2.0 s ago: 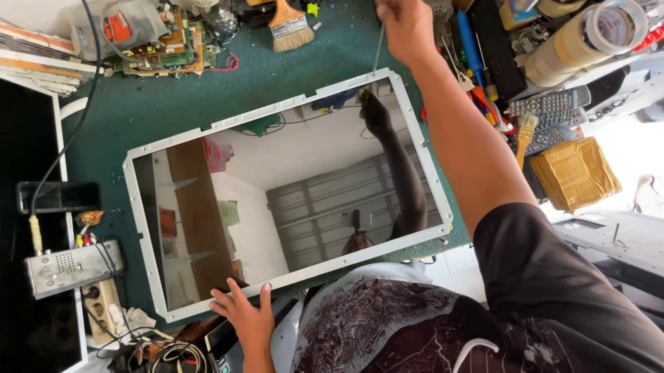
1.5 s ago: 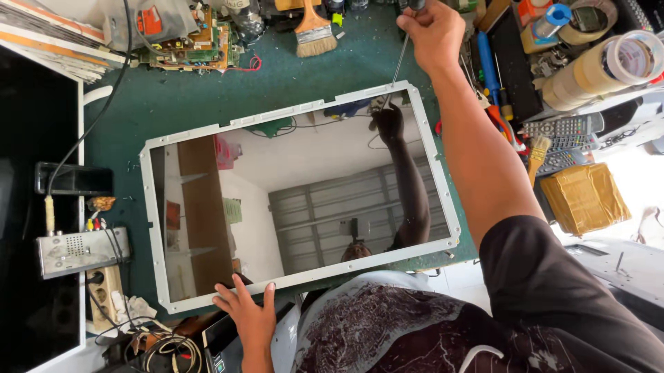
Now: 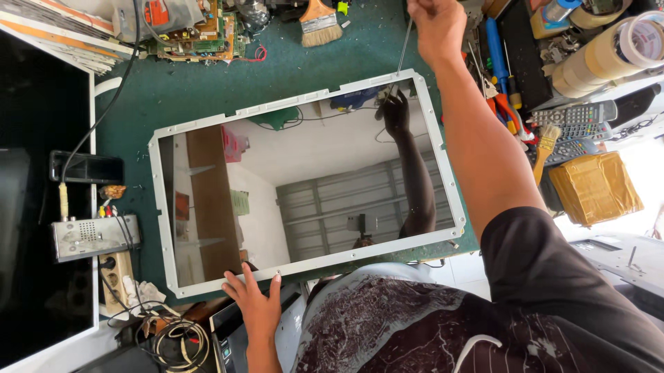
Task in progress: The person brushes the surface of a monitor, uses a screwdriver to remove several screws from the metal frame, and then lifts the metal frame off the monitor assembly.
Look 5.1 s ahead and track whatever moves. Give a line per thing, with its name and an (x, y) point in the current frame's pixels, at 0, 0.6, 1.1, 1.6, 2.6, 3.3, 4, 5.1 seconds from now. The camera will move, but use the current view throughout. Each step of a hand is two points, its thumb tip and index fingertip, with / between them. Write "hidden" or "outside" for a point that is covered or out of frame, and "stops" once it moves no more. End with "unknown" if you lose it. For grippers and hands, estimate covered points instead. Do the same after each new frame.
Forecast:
long screwdriver with yellow and black handle: (410, 23) (411, 27) (408, 26) (409, 26) (383, 199) (402, 95) (341, 45) (337, 48)
left hand: (277, 283)/(244, 272) (279, 286)/(247, 271) (280, 287)/(249, 270) (279, 284)/(260, 268) (210, 192)/(217, 195) (155, 207)/(153, 205) (250, 284)/(219, 278) (252, 282)/(219, 276)
right hand: (408, 5)/outside (407, 6)/(409, 7) (408, 4)/(407, 1) (406, 3)/(419, 14) (394, 197)/(400, 193) (390, 98)/(394, 99) (333, 53)/(334, 49) (333, 54)/(334, 49)

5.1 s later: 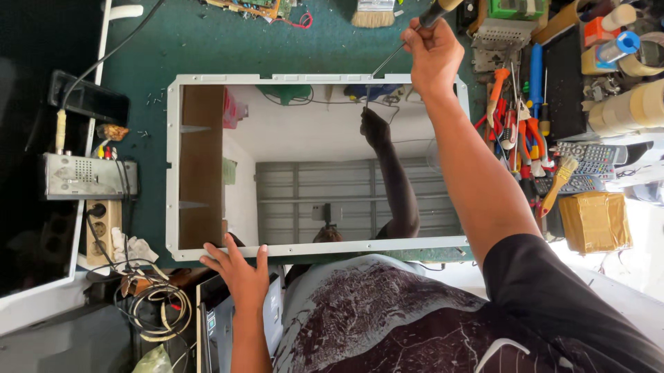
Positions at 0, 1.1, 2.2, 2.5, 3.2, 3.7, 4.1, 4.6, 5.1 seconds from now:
long screwdriver with yellow and black handle: (416, 32) (399, 25) (392, 19) (396, 13) (408, 8) (402, 7) (403, 14) (455, 137) (415, 163)
left hand: (263, 253)/(227, 242) (264, 255)/(227, 242) (262, 257)/(227, 243) (263, 258)/(228, 243) (264, 259)/(230, 243) (265, 261)/(230, 244) (261, 253)/(237, 235) (292, 168)/(304, 166) (187, 139)/(180, 134)
right hand: (410, 37)/(412, 32) (402, 17)/(398, 10) (387, 14)/(392, 13) (390, 14)/(393, 11) (393, 18)/(408, 25) (388, 18)/(392, 6) (390, 24)/(393, 25) (428, 140)/(445, 132) (423, 160)/(433, 160)

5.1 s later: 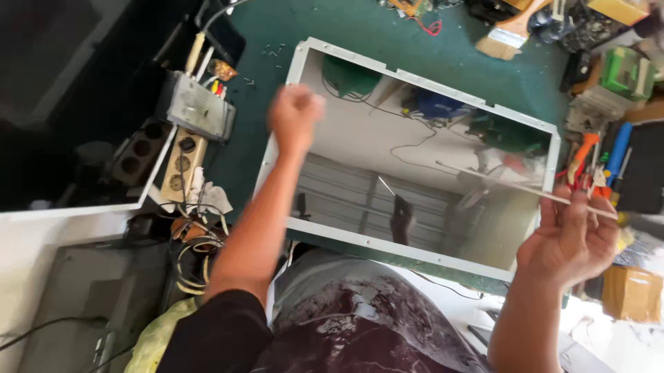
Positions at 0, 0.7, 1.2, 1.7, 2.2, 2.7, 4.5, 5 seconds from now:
long screwdriver with yellow and black handle: (571, 202) (508, 20) (496, 16) outside outside outside outside outside
left hand: (320, 104)/(314, 97) (278, 123)/(276, 111) (275, 166)/(269, 151) (275, 167)/(267, 150) (273, 174)/(263, 155) (339, 119)/(339, 107) unknown
right hand: (584, 202)/(594, 205) (470, 47)/(479, 40) (462, 44)/(468, 36) (453, 18)/(457, 4) (444, 10)/(452, 20) (440, 11)/(450, 6) (548, 302)/(550, 289) (563, 255)/(576, 243)

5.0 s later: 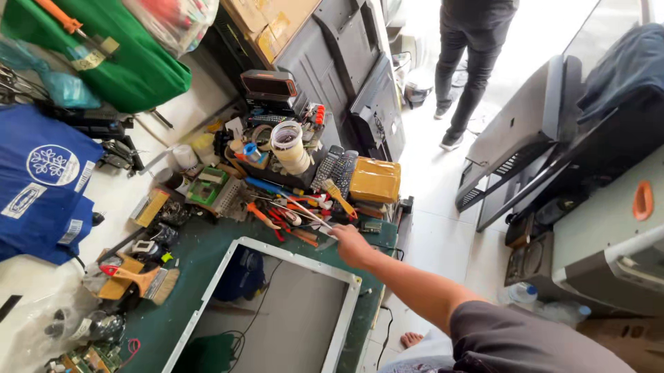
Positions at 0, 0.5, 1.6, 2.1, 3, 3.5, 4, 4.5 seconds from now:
long screwdriver with yellow and black handle: (330, 227) (327, 246) stops
rectangular silver metal monitor frame: (265, 337) (265, 337) outside outside outside outside outside outside
right hand: (339, 247)/(327, 238) (331, 264)/(327, 255) (332, 280)/(342, 272) (333, 280)/(336, 274) (335, 280)/(344, 272) (336, 281)/(347, 271) (330, 282)/(343, 266) (329, 275)/(342, 265)

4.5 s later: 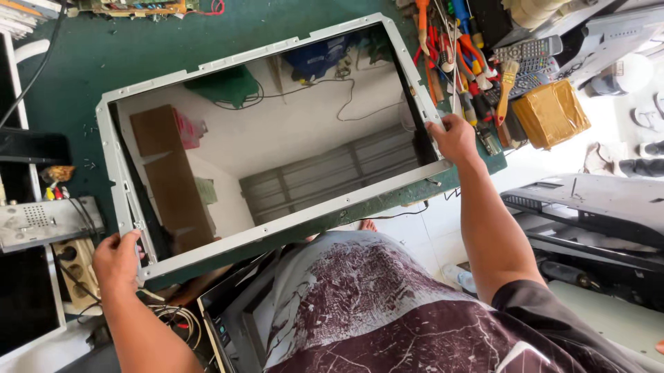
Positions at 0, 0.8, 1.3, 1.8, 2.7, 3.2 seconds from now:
rectangular silver metal monitor frame: (274, 147) (251, 112) (431, 99) (539, 181) (548, 271) (550, 291)
left hand: (135, 238)/(136, 242) (83, 252)/(82, 243) unknown
right hand: (427, 126)/(440, 132) (469, 131)/(477, 135) (563, 206)/(570, 205) (588, 270)/(587, 266) (563, 294)/(567, 285) (553, 298)/(564, 288)

